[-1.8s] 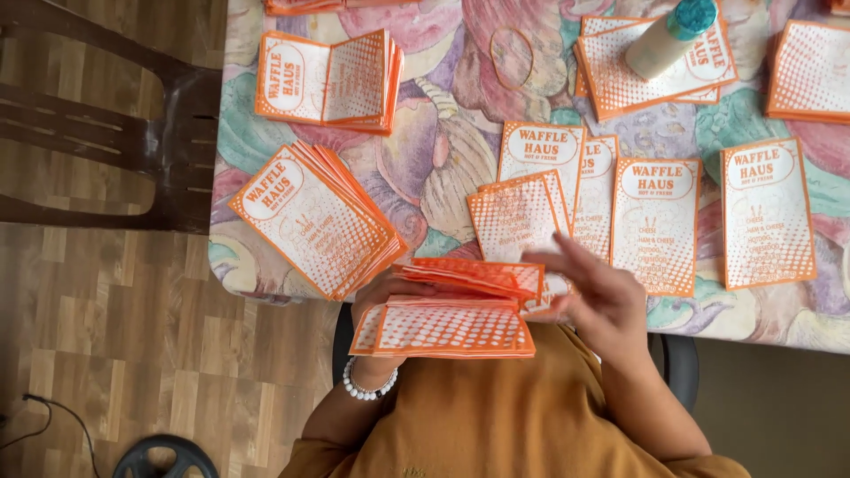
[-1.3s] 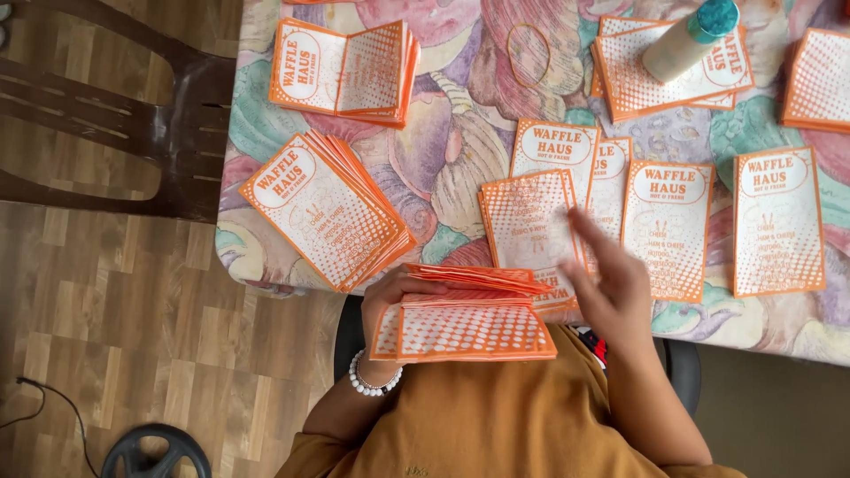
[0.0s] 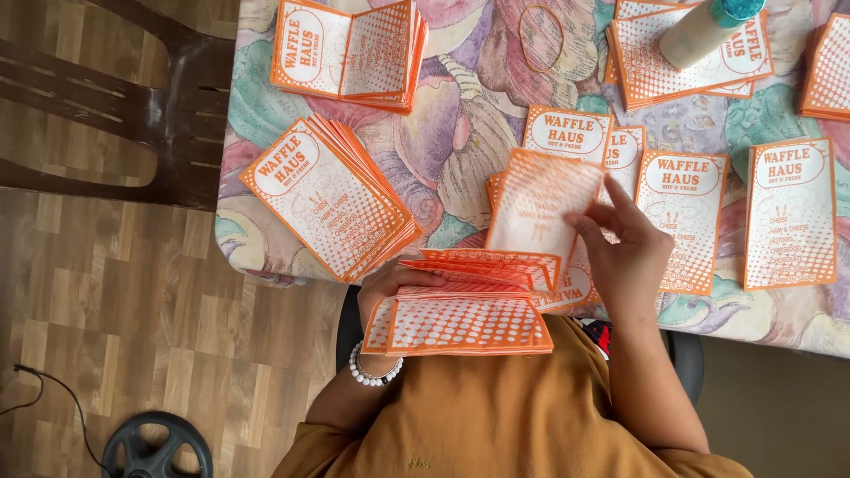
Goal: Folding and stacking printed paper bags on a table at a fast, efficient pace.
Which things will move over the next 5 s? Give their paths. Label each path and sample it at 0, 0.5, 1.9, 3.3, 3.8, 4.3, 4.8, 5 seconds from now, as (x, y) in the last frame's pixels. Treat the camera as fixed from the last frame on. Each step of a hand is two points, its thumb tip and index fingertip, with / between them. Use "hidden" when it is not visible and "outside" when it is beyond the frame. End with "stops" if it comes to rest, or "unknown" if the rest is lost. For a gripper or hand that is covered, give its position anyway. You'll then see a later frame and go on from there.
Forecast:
bundle of orange-and-white paper bags: (461, 312) (461, 317) (460, 330) (467, 289) (493, 323) (507, 346) (512, 344) (486, 335)
Waffle Haus paper bag: (545, 210) (528, 200) hidden hidden hidden hidden hidden hidden
Waffle Haus paper bag: hidden (535, 262) (531, 185) hidden hidden hidden hidden hidden
left hand: (432, 309)/(437, 285) (435, 295)/(437, 283) (426, 311)/(439, 287) (451, 278)/(446, 271) (490, 325)/(417, 246) (504, 334)/(500, 275) (499, 300)/(503, 281) (488, 295)/(502, 279)
right hand: (571, 215)/(611, 178) (565, 285)/(589, 245) (570, 250)/(613, 204) (528, 307)/(536, 270) (514, 382)/(506, 306) (518, 387)/(511, 328) (524, 326)/(552, 301) (586, 277)/(593, 279)

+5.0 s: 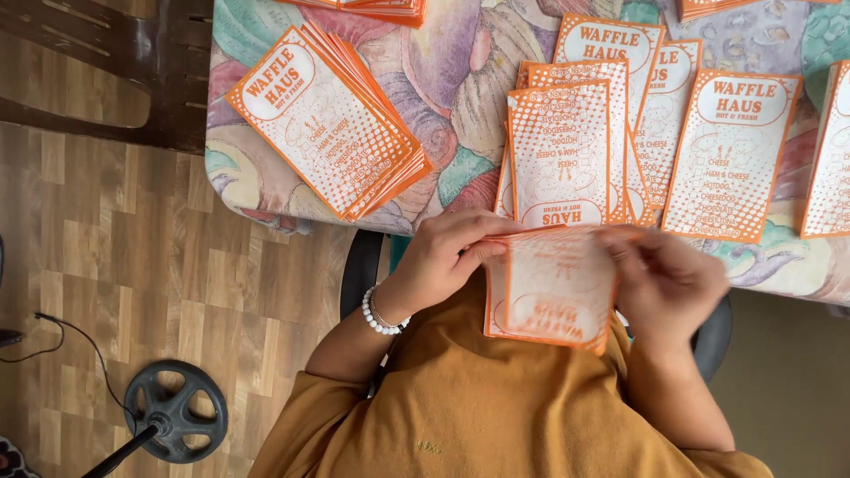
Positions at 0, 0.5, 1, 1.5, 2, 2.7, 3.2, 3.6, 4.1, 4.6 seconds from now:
bundle of orange-and-white paper bags: (502, 285) (508, 269) (526, 266) (578, 220) (665, 178) (570, 188) (507, 177) (505, 210) (485, 219) (505, 208)
thin stack of Waffle Haus paper bags: hidden hidden hidden (489, 210) outside outside stops
Waffle Haus paper bag: (560, 285) (586, 180) (595, 121) (595, 121) (595, 121) (595, 121) hidden hidden hidden hidden
Waffle Haus paper bag: hidden hidden hidden hidden hidden hidden (630, 174) (591, 167) (600, 147) hidden
Waffle Haus paper bag: hidden hidden hidden hidden hidden hidden hidden hidden (612, 178) (596, 134)
left hand: (506, 243)/(522, 224) (494, 213)/(509, 188) (532, 235)/(536, 184) (502, 145)/(519, 104) outside (547, 151)/(532, 135) (476, 148)/(459, 131) (476, 164)/(470, 149) (455, 174)/(449, 160) (477, 163)/(467, 139)
right hand: (617, 225)/(625, 228) (636, 121)/(662, 99) (552, 200)/(567, 185) (671, 154)/(697, 148) (774, 111)/(814, 95) (612, 186)/(633, 168) (688, 146)/(694, 149) (632, 115)/(634, 129) (652, 226)/(659, 219) (622, 161)/(634, 129)

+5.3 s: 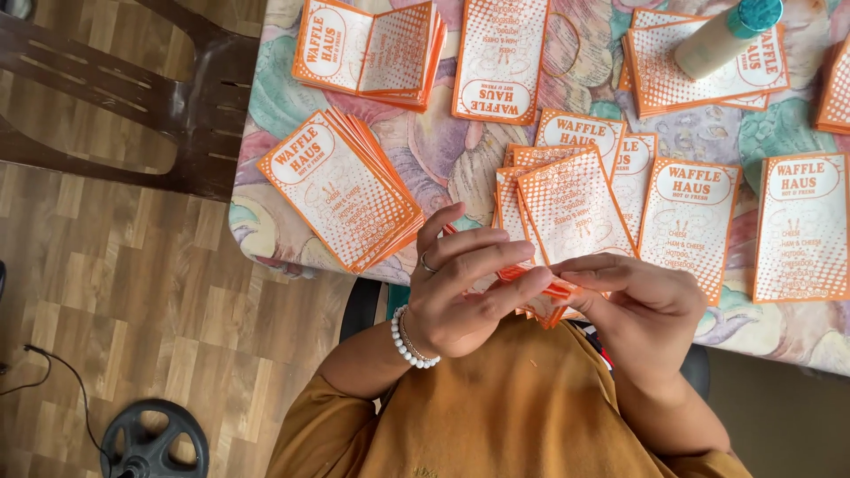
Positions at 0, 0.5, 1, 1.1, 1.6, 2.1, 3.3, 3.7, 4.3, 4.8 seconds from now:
bundle of orange-and-white paper bags: (531, 289) (503, 339) (459, 358) (476, 347) (530, 307) (551, 301) (485, 370) (502, 356) (539, 332) (538, 360)
Waffle Haus paper bag: hidden (556, 277) (567, 238) (561, 224) (561, 224) (561, 224) (561, 224) hidden hidden hidden
Waffle Haus paper bag: hidden hidden hidden hidden hidden hidden (565, 271) (561, 252) stops
left hand: (540, 278)/(544, 276) (483, 313)/(497, 323) (466, 295)/(466, 288) (490, 275)/(485, 266) (538, 275)/(534, 259) (533, 295)/(554, 297) (438, 374)/(453, 401) (496, 293)/(498, 290) (523, 284)/(531, 286) (529, 285)/(525, 272)
right hand: (559, 291)/(568, 281) (595, 248)/(606, 255) (613, 185)/(627, 197) (616, 192)/(636, 181) (559, 290)/(559, 282) (579, 300)/(572, 296) (624, 202)/(618, 216) (609, 235)/(612, 208) (545, 301)/(563, 274) (553, 296)/(560, 301)

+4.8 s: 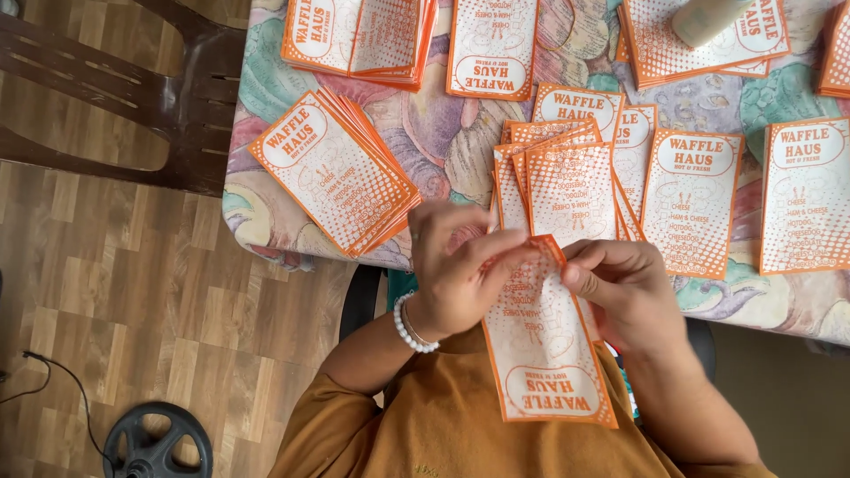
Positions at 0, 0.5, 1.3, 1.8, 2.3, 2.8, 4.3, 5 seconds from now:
bundle of orange-and-white paper bags: (545, 339) (548, 259) (442, 263) (555, 199) (591, 225) (602, 218) stops
thin stack of Waffle Haus paper bags: (493, 40) (493, 40) (493, 40) (493, 40) (502, 24) (522, 25) (534, 255) (541, 277)
Waffle Haus paper bag: hidden hidden (594, 235) (553, 180) hidden hidden hidden hidden
left hand: (533, 260)/(529, 245) (536, 280)/(534, 256) (422, 256)/(424, 252) (559, 261)/(573, 202) (486, 85)/(468, 33) (473, 58)/(476, 19) (585, 302)/(519, 175) (570, 312)/(525, 201)
right hand: (557, 276)/(564, 282) (574, 247)/(571, 263) (641, 183)/(645, 201) (608, 257)/(650, 172) (577, 201)/(623, 160) (617, 202)/(637, 178) (561, 297)/(562, 261) (576, 303)/(559, 287)

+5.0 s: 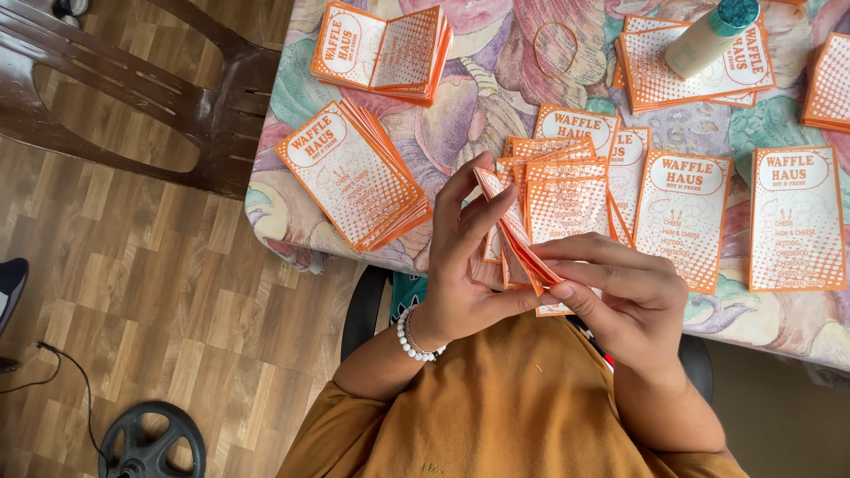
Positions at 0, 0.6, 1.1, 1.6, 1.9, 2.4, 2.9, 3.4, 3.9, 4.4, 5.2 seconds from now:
thin stack of Waffle Haus paper bags: (515, 239) (544, 231) (600, 246) (609, 246) (609, 244) (606, 241) (611, 269) (650, 309) (644, 337) (598, 319) (592, 333)
left hand: (550, 293)/(512, 189) (505, 249)/(510, 237) (495, 233)/(491, 235) (504, 228)/(498, 228) (503, 228)/(499, 223) (502, 228)/(498, 223) (474, 250)/(514, 267) (583, 318)/(583, 293) (584, 328)/(587, 323) (576, 321)/(588, 336) (559, 330)/(575, 353)
right hand: (556, 285)/(543, 272) (609, 246)/(606, 240) (733, 192)/(717, 200) (738, 194)/(725, 202) (734, 193)/(721, 202) (728, 191)/(717, 198) (715, 190)/(699, 200) (691, 240)/(641, 231) (609, 335)/(610, 286) (627, 332)/(595, 337) (616, 342)/(590, 346)

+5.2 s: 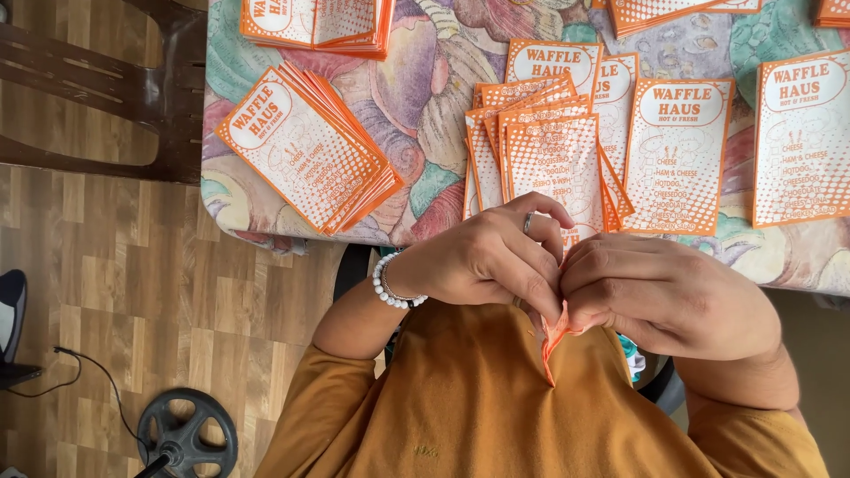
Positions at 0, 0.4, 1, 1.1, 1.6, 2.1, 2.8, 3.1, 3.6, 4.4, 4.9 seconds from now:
thin stack of Waffle Haus paper bags: (558, 329) (548, 328) (525, 333) (524, 333) (524, 318) (501, 379) (406, 330) (418, 324) (513, 325) stops
Waffle Haus paper bag: hidden hidden hidden hidden hidden (512, 338) (607, 145) (550, 171) stops
left hand: (534, 310)/(556, 329) (518, 299)/(524, 310) (510, 355)/(507, 348) (509, 350)/(506, 344) (476, 346)/(475, 331) (463, 388)/(447, 374) (347, 363)/(373, 374) (344, 332)/(370, 343) (521, 286)/(534, 275) (534, 324)/(529, 279) (529, 336)/(524, 273)
right hand: (597, 320)/(572, 321) (578, 355)/(553, 319) (570, 307)/(536, 313) (571, 312)/(537, 311) (561, 320)/(545, 193) (534, 344)/(502, 267) (600, 166)/(677, 94) (574, 180)/(671, 116) (515, 341)/(551, 281) (530, 331)/(541, 287) (536, 329)/(546, 277)

